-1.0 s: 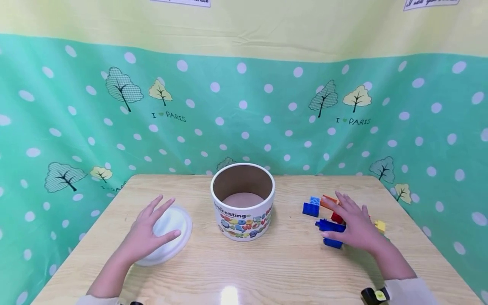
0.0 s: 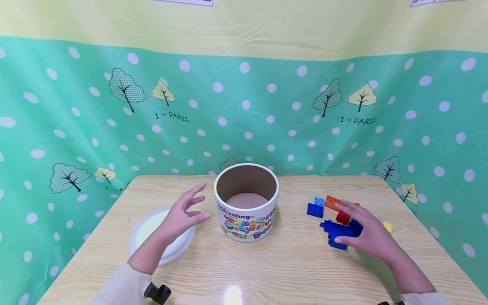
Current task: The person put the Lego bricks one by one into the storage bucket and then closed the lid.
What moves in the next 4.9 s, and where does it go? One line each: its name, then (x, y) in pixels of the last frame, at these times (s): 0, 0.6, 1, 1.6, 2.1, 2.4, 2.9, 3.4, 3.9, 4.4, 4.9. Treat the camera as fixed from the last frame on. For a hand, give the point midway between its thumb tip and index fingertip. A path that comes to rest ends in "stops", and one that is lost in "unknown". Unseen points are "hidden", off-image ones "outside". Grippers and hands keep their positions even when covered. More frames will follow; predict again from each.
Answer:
dark blue square Lego brick: (337, 241) (337, 241) (337, 241) (337, 240) (336, 239) (334, 236) (324, 220) (311, 199) (300, 183) (286, 172) (274, 165)
left hand: (203, 200) (216, 192) stops
right hand: (335, 225) (336, 234) (335, 237) (335, 237) (334, 238) (332, 234) (323, 218) (309, 198) (297, 182) (284, 170) (272, 162)

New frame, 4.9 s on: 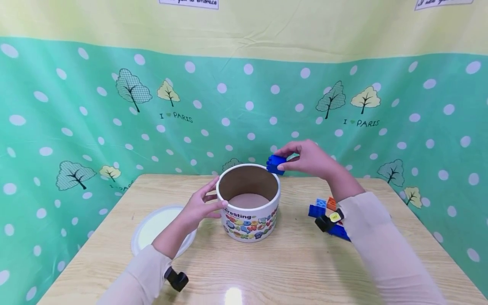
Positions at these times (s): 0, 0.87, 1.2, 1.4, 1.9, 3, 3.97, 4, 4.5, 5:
dark blue square Lego brick: (276, 164) (258, 166) (254, 162) (252, 162) (251, 165) hidden hidden hidden hidden hidden
right hand: (274, 162) (256, 162) (253, 159) (251, 158) (250, 160) (261, 166) (289, 183) (290, 183) (311, 195) (334, 201)

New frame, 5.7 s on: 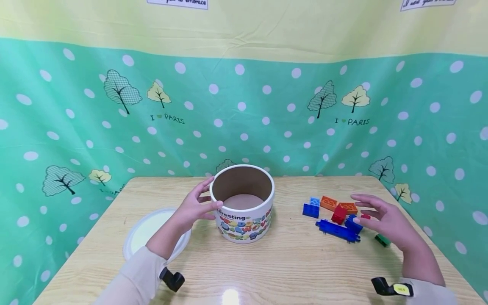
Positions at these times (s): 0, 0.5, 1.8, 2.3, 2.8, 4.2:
small green Lego brick: (382, 240) (382, 240) (382, 241) (379, 240) (376, 234) (324, 192)
right hand: (353, 208) (367, 215) (386, 246) (381, 243) (379, 237) (326, 193)

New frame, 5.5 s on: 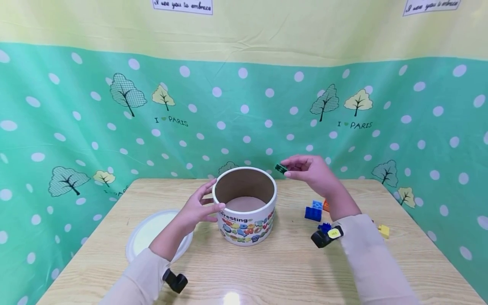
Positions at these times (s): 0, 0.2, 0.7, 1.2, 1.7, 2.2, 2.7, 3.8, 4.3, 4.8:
small green Lego brick: (281, 169) (273, 167) (261, 165) (256, 168) (235, 202) stops
right hand: (281, 169) (273, 168) (261, 165) (255, 168) (255, 171) (264, 174) (280, 181) (331, 195) (348, 202) (367, 208)

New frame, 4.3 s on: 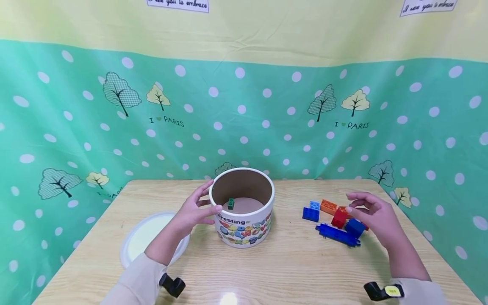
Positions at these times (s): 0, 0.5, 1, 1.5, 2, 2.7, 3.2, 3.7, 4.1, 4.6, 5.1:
small yellow Lego brick: (381, 231) (381, 231) (381, 231) (381, 231) (381, 231) (381, 231) (381, 230) (380, 227) (373, 218) (366, 213) (353, 209)
right hand: (346, 203) (364, 209) (380, 214) (385, 218) (389, 223) (382, 229) (380, 233) (379, 228) (373, 220) (367, 214) (353, 208)

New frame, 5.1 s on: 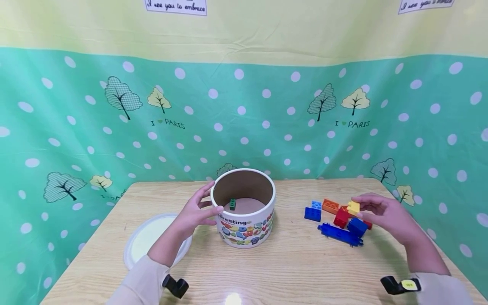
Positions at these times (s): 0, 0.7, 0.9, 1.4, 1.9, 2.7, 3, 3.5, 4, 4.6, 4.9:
small yellow Lego brick: (353, 208) (328, 195) (321, 190) (309, 178) (292, 172) (262, 169) (254, 170) (251, 174) (251, 198) stops
right hand: (355, 207) (328, 195) (321, 191) (309, 179) (290, 172) (260, 170) (253, 171) (249, 173) (250, 173) (256, 173) (262, 174)

